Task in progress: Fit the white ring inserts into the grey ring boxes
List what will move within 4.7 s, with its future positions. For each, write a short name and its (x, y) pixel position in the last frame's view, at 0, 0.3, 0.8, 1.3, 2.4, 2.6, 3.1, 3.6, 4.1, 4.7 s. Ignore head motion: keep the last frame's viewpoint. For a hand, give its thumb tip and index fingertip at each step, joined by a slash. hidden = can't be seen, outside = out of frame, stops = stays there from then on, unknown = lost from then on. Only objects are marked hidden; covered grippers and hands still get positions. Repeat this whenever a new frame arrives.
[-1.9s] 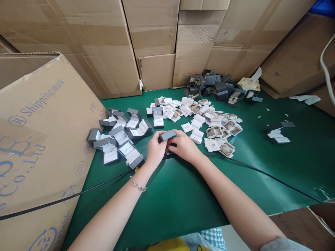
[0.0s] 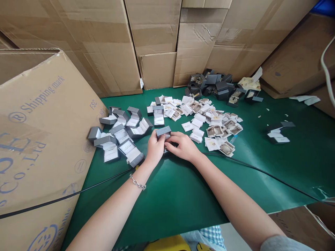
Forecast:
flat white liner piece: (187, 126) (187, 126) (187, 126) (187, 126) (187, 126) (187, 126) (187, 126) (186, 126) (181, 130) (181, 133)
left hand: (164, 133)/(164, 134) (168, 134)/(165, 136) (167, 134)/(166, 135) (167, 134)/(167, 134) (166, 133)/(162, 127) stops
right hand: (167, 144)/(166, 147) (167, 145)/(167, 149) (167, 145)/(166, 148) (167, 144)/(167, 149) (165, 145)/(167, 149) (166, 145)/(167, 149) (171, 134)/(170, 134) (187, 127)/(184, 122) (180, 132)/(179, 125) (181, 136)/(177, 127)

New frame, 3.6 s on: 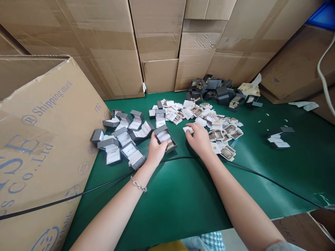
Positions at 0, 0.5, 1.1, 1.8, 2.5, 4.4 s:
flat white liner piece: (188, 130) (183, 133) (182, 137) (173, 137) hidden hidden
left hand: (166, 141)/(162, 131) (165, 142)/(163, 132) (166, 142)/(162, 130) (167, 143)/(165, 132) (171, 142)/(169, 134) (168, 141)/(165, 131)
right hand: (188, 130)/(185, 126) (181, 136)/(180, 129) (182, 140)/(179, 131) (175, 138)/(170, 133) (174, 141)/(167, 141) (184, 133)/(185, 119)

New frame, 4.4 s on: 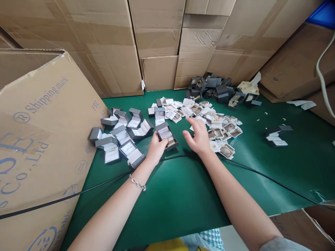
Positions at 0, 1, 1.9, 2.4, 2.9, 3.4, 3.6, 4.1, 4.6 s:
grey ring box: (166, 136) (168, 137) (169, 131) (171, 127) stops
white ring insert: hidden (185, 127) (177, 128) (169, 132) (165, 135) (162, 134) stops
white card with glue stain: hidden hidden hidden hidden hidden hidden (166, 147) (167, 157) (167, 157)
left hand: (167, 139)/(165, 129) (168, 140)/(167, 129) (171, 139)/(160, 125) (163, 133)/(163, 137) (153, 136)/(166, 133) (163, 134)/(164, 136) (161, 133)/(162, 137) (164, 133)/(164, 138) (154, 131)/(164, 135)
right hand: (183, 131)/(184, 118) (185, 132)/(186, 122) (180, 132)/(177, 125) (178, 139)/(174, 133) (175, 141)/(171, 134) (172, 143)/(167, 136) (171, 145)/(166, 137) (169, 143)/(163, 136) (166, 146)/(160, 139)

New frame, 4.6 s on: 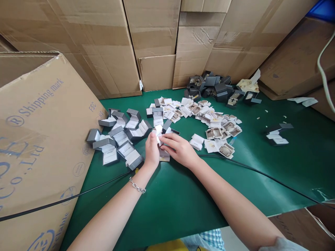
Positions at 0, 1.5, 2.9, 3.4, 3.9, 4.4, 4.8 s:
white ring insert: (159, 135) (166, 140) stops
left hand: (151, 132)/(161, 135) (162, 134)/(167, 142) (161, 132)/(168, 139) (161, 133)/(166, 142) stops
right hand: (164, 146)/(157, 140) (168, 145)/(164, 134) stops

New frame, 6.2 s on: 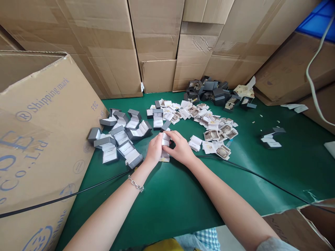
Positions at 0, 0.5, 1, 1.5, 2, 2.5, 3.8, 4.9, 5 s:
white ring insert: (165, 139) (166, 139) (166, 140) (167, 139) (167, 138) (165, 139) (174, 133) (171, 133) (171, 134)
left hand: (161, 132)/(168, 141) (162, 133)/(167, 139) (162, 134)/(167, 139) (165, 134)/(169, 136) (166, 134)/(169, 136) (161, 132)/(165, 136) (161, 135)/(161, 130) (169, 143)/(163, 127) (169, 143)/(163, 127)
right hand: (165, 146)/(162, 134) (165, 146)/(161, 133) (166, 147)/(161, 133) (168, 145)/(163, 133) (168, 145)/(163, 134) (166, 144)/(163, 133) (172, 137)/(176, 130) (173, 139)/(171, 129) (174, 140)/(170, 130)

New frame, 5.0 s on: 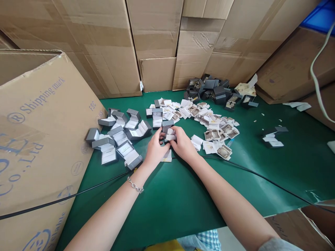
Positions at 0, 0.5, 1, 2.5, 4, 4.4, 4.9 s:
left hand: (169, 143)/(163, 127) (169, 143)/(165, 135) (168, 144)/(167, 136) (165, 140)/(166, 137) (168, 140)/(168, 142) stops
right hand: (174, 140)/(170, 130) (170, 139)/(169, 130) (170, 139)/(169, 129) (169, 140)/(167, 134) (171, 137)/(167, 138) (171, 136)/(175, 134) (172, 135)/(174, 134)

